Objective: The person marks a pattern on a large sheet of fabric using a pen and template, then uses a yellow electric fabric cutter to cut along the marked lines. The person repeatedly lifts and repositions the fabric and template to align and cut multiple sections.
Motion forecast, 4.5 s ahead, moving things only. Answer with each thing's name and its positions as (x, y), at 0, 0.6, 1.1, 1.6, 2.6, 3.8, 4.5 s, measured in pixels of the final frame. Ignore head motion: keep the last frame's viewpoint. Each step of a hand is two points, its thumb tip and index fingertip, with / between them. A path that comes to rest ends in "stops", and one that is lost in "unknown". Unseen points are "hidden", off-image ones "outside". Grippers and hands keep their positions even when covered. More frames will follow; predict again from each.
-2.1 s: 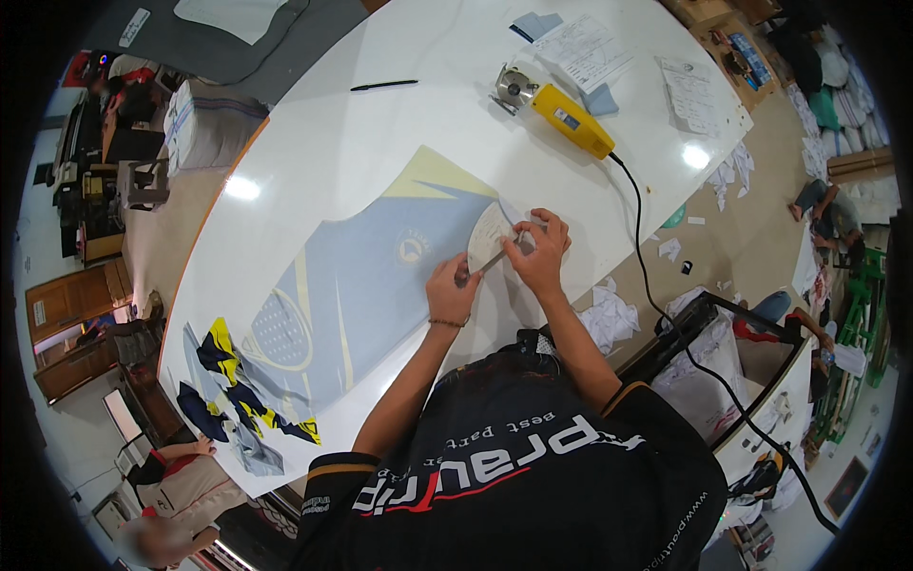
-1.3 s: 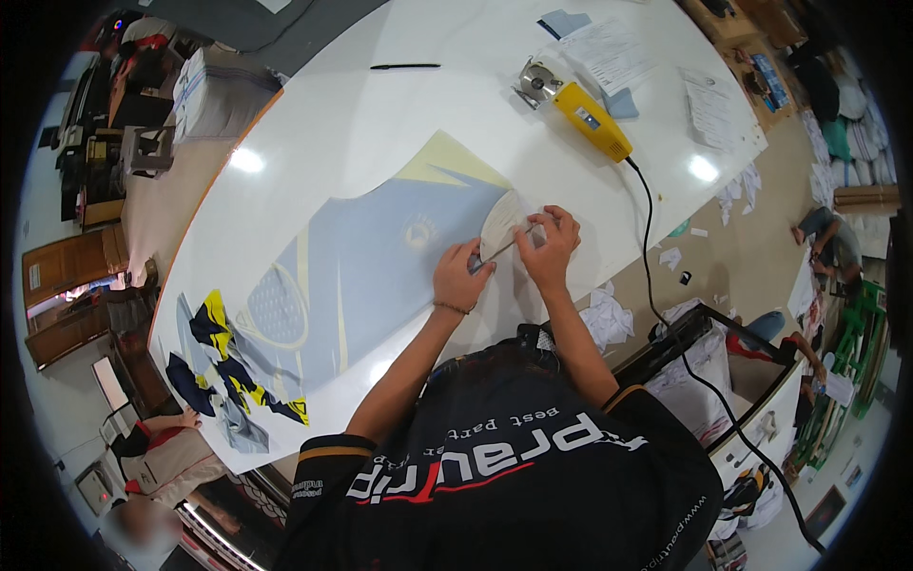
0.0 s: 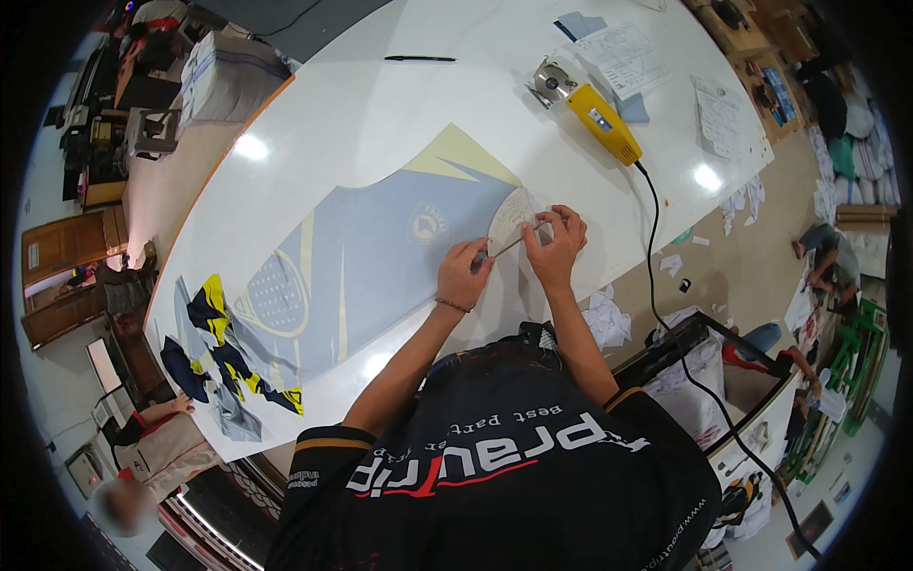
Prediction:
beige curved paper template: (508, 220) (513, 214) (517, 217) (517, 219) (505, 226) (438, 171) (332, 172)
black pen: (421, 59) (421, 59) (416, 59) (480, 155) (508, 183) (480, 95) (480, 95)
yellow electric fabric cutter: (595, 116) (595, 116) (595, 116) (595, 116) (595, 116) (591, 112) (556, 323)
left hand: (492, 263)/(487, 239) (523, 270)/(515, 238) (537, 276)/(518, 238) (550, 271)/(528, 230) (547, 271)/(526, 230) (423, 172)/(428, 149) (322, 219)/(315, 210)
right hand: (526, 228)/(540, 219) (527, 221)/(538, 210) (431, 73)/(443, 59) (483, 185)/(485, 183) (510, 203)/(502, 198) (587, 135)/(612, 120) (546, 352)/(581, 303)

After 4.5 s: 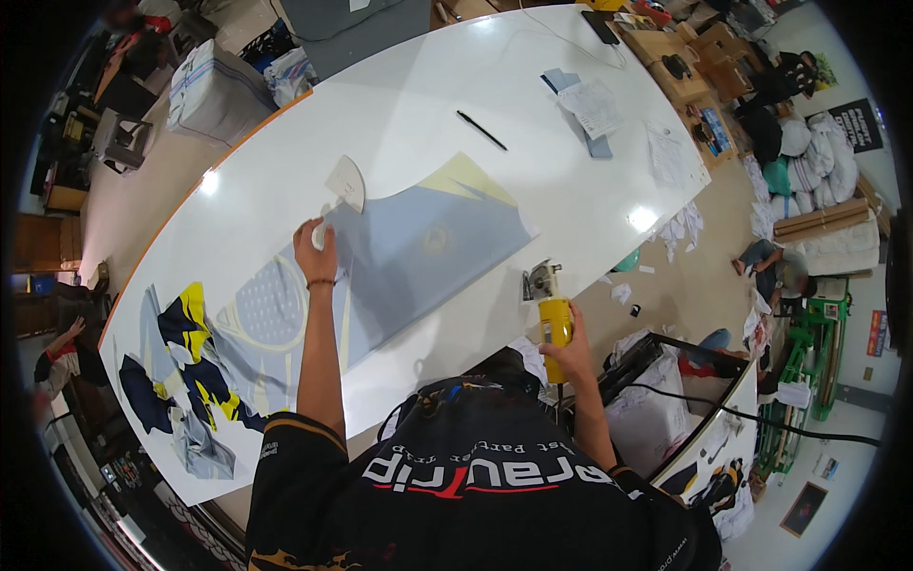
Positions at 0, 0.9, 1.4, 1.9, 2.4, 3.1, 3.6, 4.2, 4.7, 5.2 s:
yellow electric fabric cutter: (553, 317) (513, 310) (508, 297) (503, 279) (510, 257) (532, 230) (573, 216) (572, 183) (567, 193) (567, 193)
pale blue and yellow fabric panel: (378, 271) (364, 286) (361, 283) (351, 281) (334, 284) (323, 290) (350, 285) (307, 351) (184, 491) (191, 476)
small pale blue fabric scrap: hidden hidden hidden hidden hidden hidden (499, 248) (499, 248) (499, 248) (467, 288)
left hand: (328, 229)/(321, 220) (305, 302)/(301, 292) (308, 292)/(305, 282) (307, 284)/(305, 274) (299, 278)/(296, 270) (293, 288)/(288, 279) (356, 312)/(321, 294) (268, 364)/(259, 358) (146, 500)/(154, 505) (176, 470)/(180, 485)
right hand: (544, 347)/(569, 303) (509, 333)/(537, 295) (503, 316)/(533, 282) (494, 299)/(530, 274) (495, 271)/(530, 260) (521, 231)/(537, 234) (571, 220)/(574, 228) (566, 193)/(580, 177) (506, 210)/(522, 184) (498, 261)/(494, 250)

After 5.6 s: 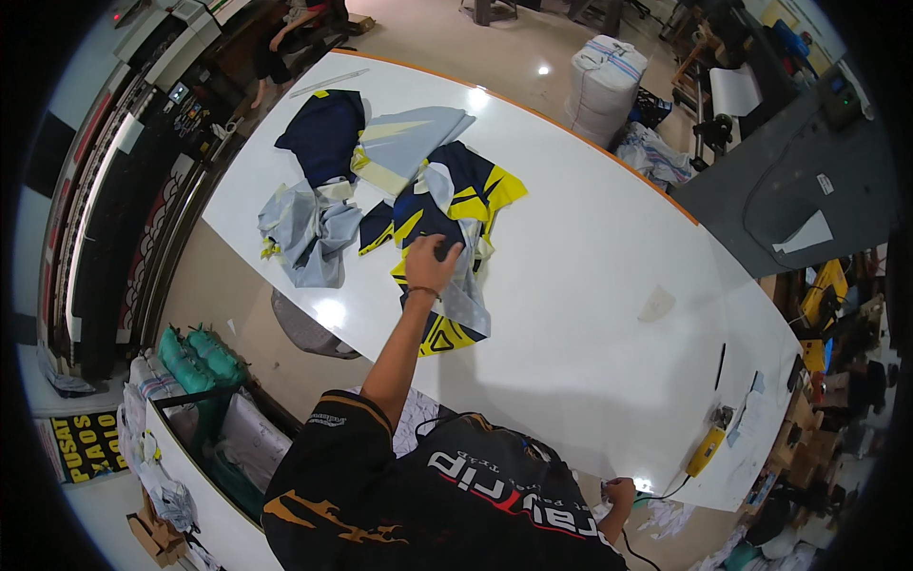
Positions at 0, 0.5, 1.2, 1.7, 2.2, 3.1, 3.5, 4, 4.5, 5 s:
navy and yellow jersey panel with pale reverse: (445, 250) (449, 238) (625, 229) (779, 349) (621, 341) (546, 324) (562, 378) (629, 358) (709, 339) (617, 304)
left hand: (458, 246)/(442, 239) (433, 174)/(433, 181) (861, 185)/(841, 118) unknown
right hand: (601, 487)/(607, 485) (604, 398)/(612, 388) (589, 317)/(590, 295) (830, 369)/(850, 351) (613, 479)/(614, 469) (578, 446)/(579, 439) (627, 399)/(638, 381) (760, 370)/(767, 358) (822, 433)/(834, 415) (659, 440)/(666, 430)

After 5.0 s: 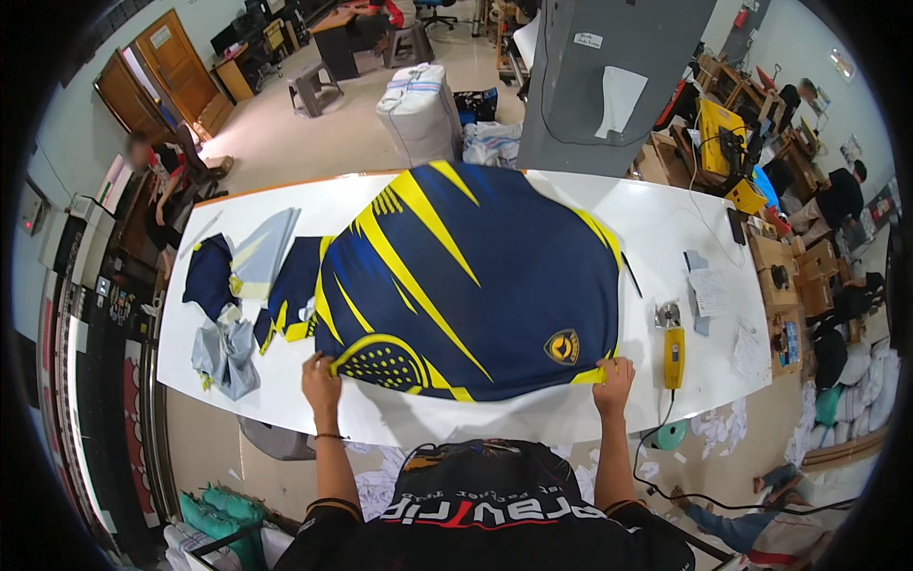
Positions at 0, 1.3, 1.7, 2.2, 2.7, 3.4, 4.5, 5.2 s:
navy and yellow jersey panel with pale reverse: (471, 285) (473, 333) (481, 325) (459, 259) (479, 302) (493, 358) (498, 352) (498, 351)
left hand: (329, 372)/(330, 359) (387, 419)/(384, 403) (348, 349)/(349, 330) (216, 252)/(197, 249) (301, 398)/(309, 381) (327, 349)/(333, 349) (350, 289)/(343, 292) (355, 292)/(345, 292)
right hand: (602, 379)/(600, 365) (638, 399)/(637, 395) (664, 333)/(663, 325) (757, 283)/(759, 275) (661, 388)/(662, 377) (644, 338)/(651, 336) (630, 316)/(638, 311) (628, 314)/(634, 309)

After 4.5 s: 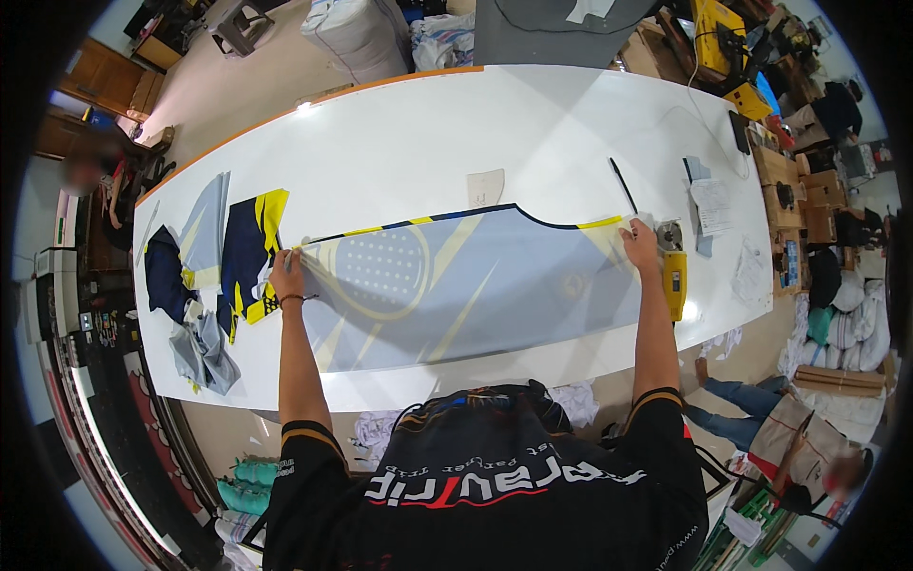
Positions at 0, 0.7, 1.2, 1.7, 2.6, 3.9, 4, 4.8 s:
navy and yellow jersey panel with pale reverse: (471, 288) (471, 286) (470, 283) (471, 285) (453, 283) (472, 284) stops
left hand: (296, 249)/(291, 253) (303, 248)/(294, 250) (298, 245)/(291, 249) (301, 247)/(291, 252) (347, 311)/(319, 304) (284, 317)/(267, 315) (289, 318)/(273, 316) (336, 304)/(317, 301)
right hand: (621, 230)/(629, 224) (619, 229)/(625, 222) (619, 227)/(625, 221) (618, 224)/(627, 220) (580, 265)/(597, 245) (608, 306)/(620, 306) (605, 303)/(615, 302) (610, 310)/(613, 310)

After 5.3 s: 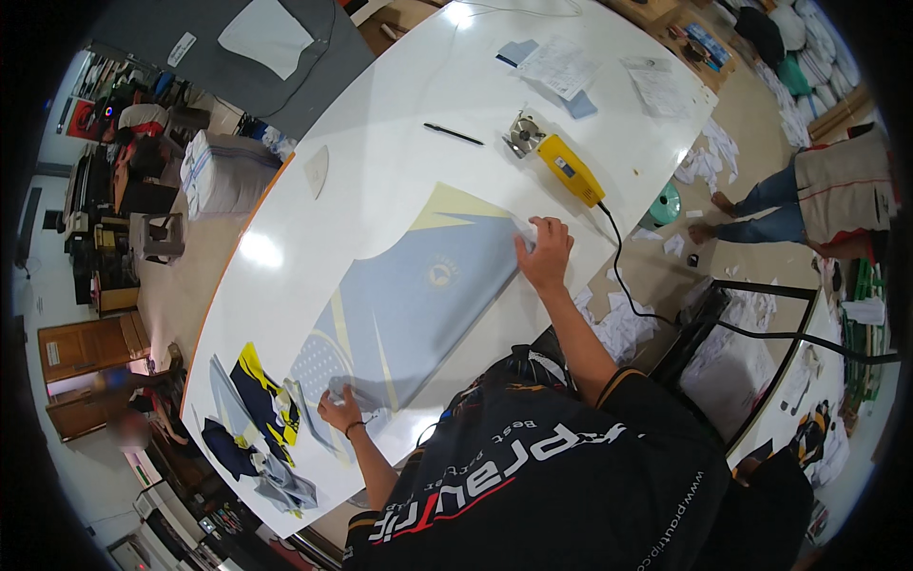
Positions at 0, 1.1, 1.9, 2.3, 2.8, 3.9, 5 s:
beige curved paper template: (317, 170) (317, 170) (317, 170) (317, 170) (317, 170) (317, 170) (491, 231)
navy and yellow jersey panel with pale reverse: (404, 304) (408, 313) (407, 323) (408, 319) (407, 301) (398, 306) (398, 306)
left hand: (345, 387)/(326, 391) (378, 389)/(325, 386) (382, 389)/(327, 373) (344, 386)/(309, 388) (354, 399)/(325, 405) (348, 382)/(326, 384) (492, 266)/(474, 245)
right hand: (524, 235)/(534, 224) (534, 242)/(537, 232) (486, 262)/(490, 243) (459, 265)/(469, 228) (457, 233)/(461, 190) (340, 188)/(343, 169) (496, 233)/(506, 215)

